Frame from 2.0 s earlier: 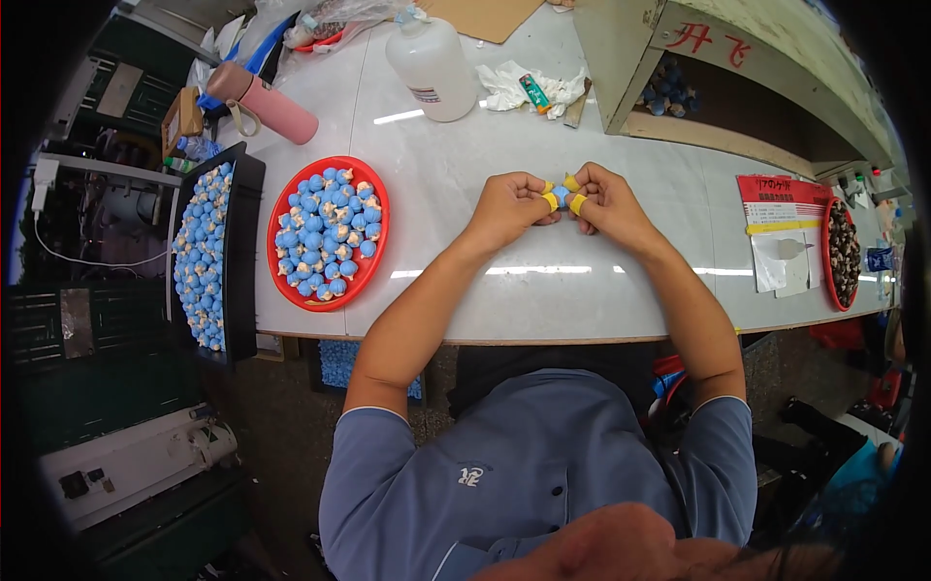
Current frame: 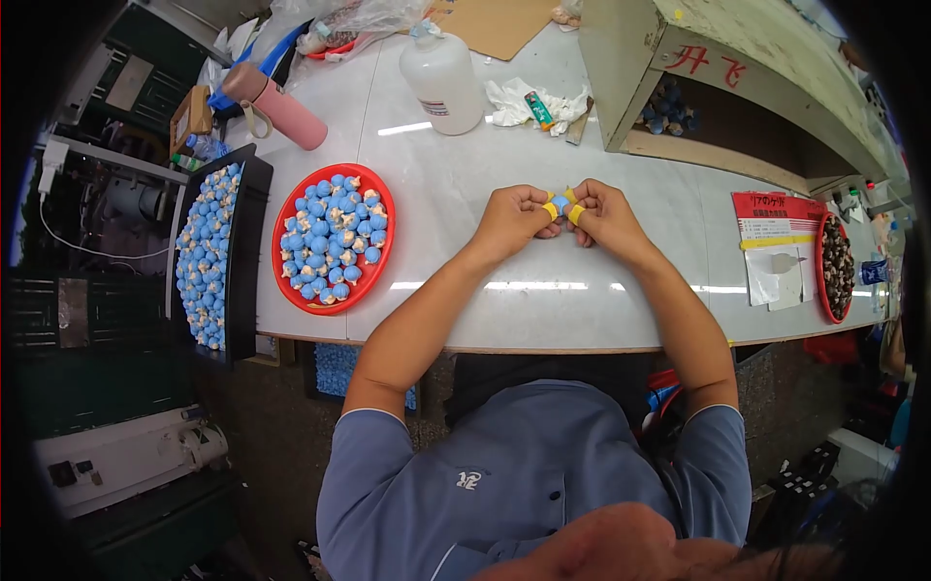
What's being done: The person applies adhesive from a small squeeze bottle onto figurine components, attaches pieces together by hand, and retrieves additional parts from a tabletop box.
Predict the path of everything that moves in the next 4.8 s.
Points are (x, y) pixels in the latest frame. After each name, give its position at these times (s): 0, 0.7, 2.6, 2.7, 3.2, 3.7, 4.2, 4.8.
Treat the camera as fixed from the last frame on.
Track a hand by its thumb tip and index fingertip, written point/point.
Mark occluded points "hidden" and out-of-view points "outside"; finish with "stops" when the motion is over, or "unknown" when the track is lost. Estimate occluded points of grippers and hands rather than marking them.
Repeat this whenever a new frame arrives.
blue figurine head: (560, 206) (559, 205) (539, 193) (542, 194) (550, 191) (565, 188) (565, 190) (559, 192)
left hand: (552, 206)/(553, 202) (554, 209)/(554, 199) (535, 197)/(533, 189) (535, 197)/(533, 188) (551, 193)/(549, 188) (560, 191)/(557, 178) (560, 197)/(558, 184) (553, 198)/(554, 186)

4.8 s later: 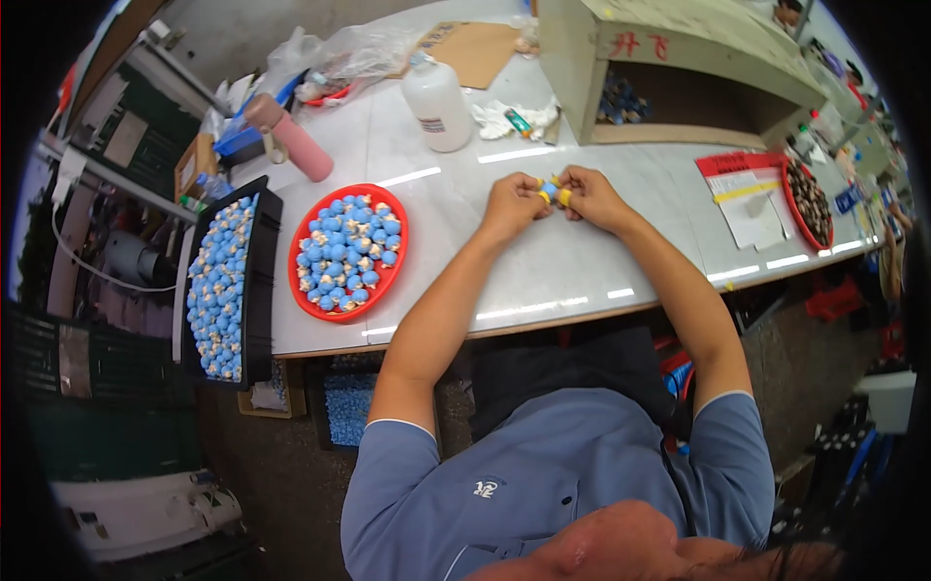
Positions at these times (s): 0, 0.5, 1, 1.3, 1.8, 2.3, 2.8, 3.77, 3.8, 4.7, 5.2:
blue figurine head: (550, 190) (562, 195) (580, 197) (572, 193) (563, 184) (548, 189) (353, 202) hidden hidden hidden hidden
blue figurine head: hidden hidden hidden hidden hidden hidden hidden (545, 191) (544, 198) (546, 218) (545, 207)
small glue squeeze bottle: (755, 205) (755, 205) (755, 205) (755, 205) (755, 205) (755, 205) (755, 205) (755, 205) (755, 205) (745, 202) (580, 186)
left hand: (546, 196)/(544, 187) (556, 200)/(553, 191) (569, 203)/(564, 194) (564, 200)/(558, 191) (557, 193)/(552, 180) (547, 192)/(535, 183) (361, 203)/(344, 198) (536, 189)/(542, 189) (536, 191)/(545, 192) (545, 215)/(552, 208) (536, 201)/(547, 196)
right hand: (559, 192)/(558, 190) (570, 195)/(570, 192) (583, 194)/(584, 192) (575, 191)/(577, 190) (566, 184)/(565, 182) (555, 189)/(551, 181) (553, 191)/(548, 180) (570, 183)/(569, 159) (558, 197)/(555, 172) (737, 194)/(755, 193) (569, 189)/(571, 169)

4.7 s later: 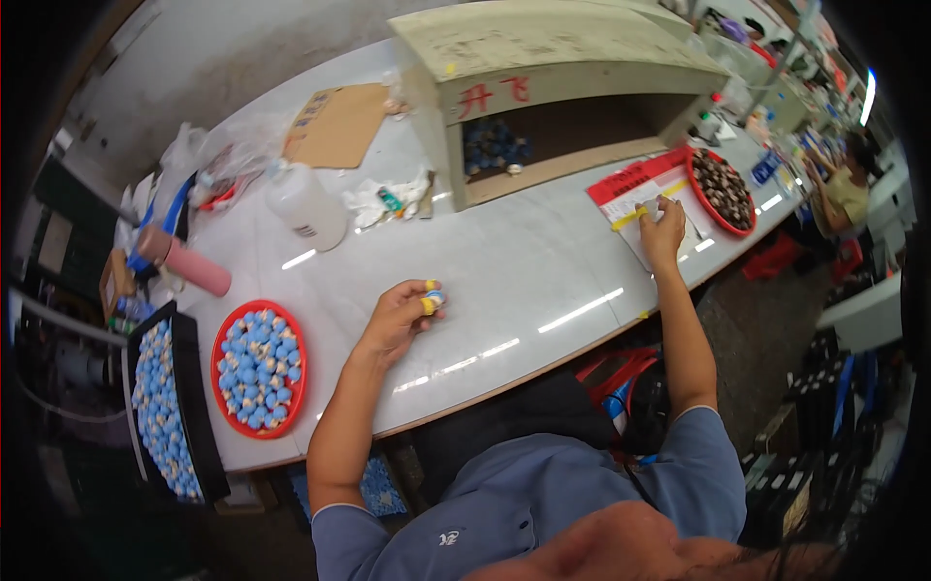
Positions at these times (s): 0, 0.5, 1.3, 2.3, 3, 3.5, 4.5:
small glue squeeze bottle: (652, 214) (460, 260) (474, 285) (470, 298) stops
right hand: (642, 207)/(662, 200) (447, 268)/(447, 244) (465, 288)/(467, 275) (463, 299)/(465, 286) stops

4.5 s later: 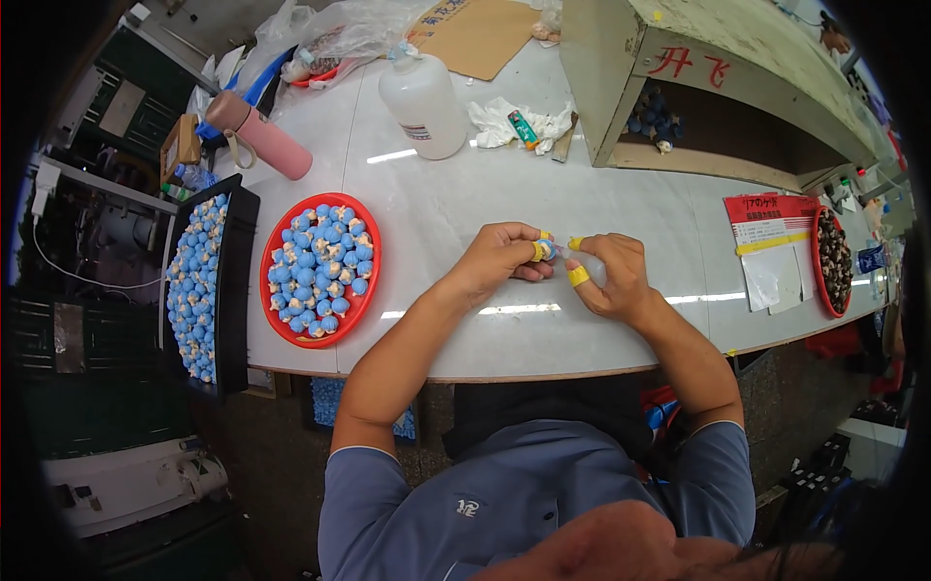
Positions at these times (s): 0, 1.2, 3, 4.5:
blue figurine head: hidden (530, 233) (539, 218) (548, 227)
small glue squeeze bottle: (588, 269) (782, 269) stops
right hand: (573, 261)/(581, 249) (776, 263)/(786, 271) (549, 224)/(554, 202) (562, 226)/(561, 211)

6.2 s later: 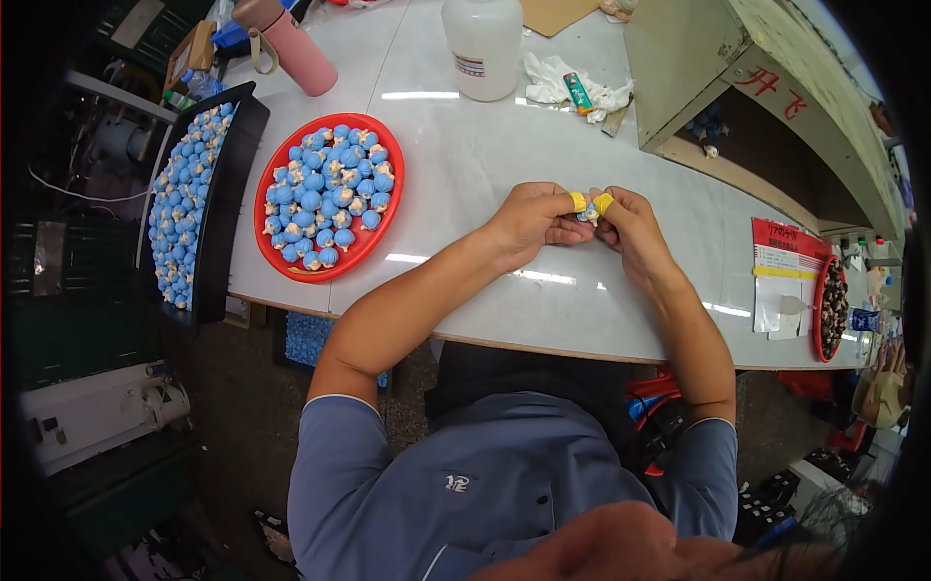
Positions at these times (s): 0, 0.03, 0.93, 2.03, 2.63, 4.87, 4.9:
small glue squeeze bottle: (790, 305) (790, 305) (790, 305) (790, 305) (790, 305) (642, 213) (632, 210)
left hand: (580, 197)/(583, 207) (581, 197)/(582, 207) (577, 192)/(578, 200) (577, 203)/(576, 195) (580, 202)/(579, 191) (575, 216)/(576, 200) (574, 215)/(575, 200)
right hand: (596, 188)/(602, 215) (596, 189)/(603, 214) (596, 189)/(603, 209) (591, 206)/(591, 200) (596, 204)/(595, 197) (631, 211)/(639, 188) (618, 212)/(625, 189)

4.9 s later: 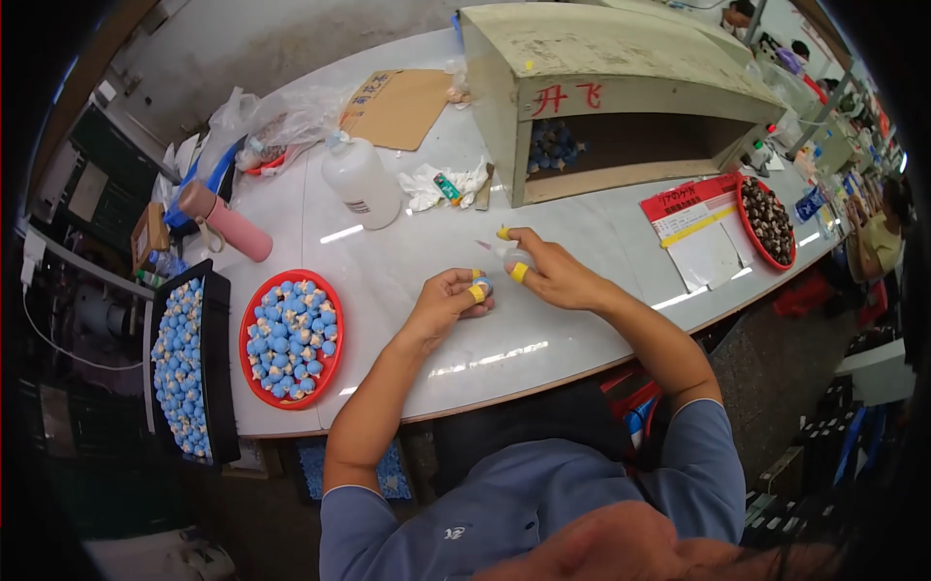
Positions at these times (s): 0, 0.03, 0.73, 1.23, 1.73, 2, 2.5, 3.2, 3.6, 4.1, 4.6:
small glue squeeze bottle: (515, 260) (507, 262) (522, 282) (519, 292) (521, 296) (520, 294) (524, 296) (618, 235) (717, 244) stops
right hand: (517, 262)/(518, 240) (506, 268)/(507, 247) (512, 286)/(516, 271) (511, 293)/(512, 278) (508, 297)/(513, 285) (510, 295)/(511, 280) (510, 296)/(513, 283) (613, 240)/(621, 223) (709, 243)/(724, 240) (596, 175)/(598, 165) (580, 169)/(590, 162)

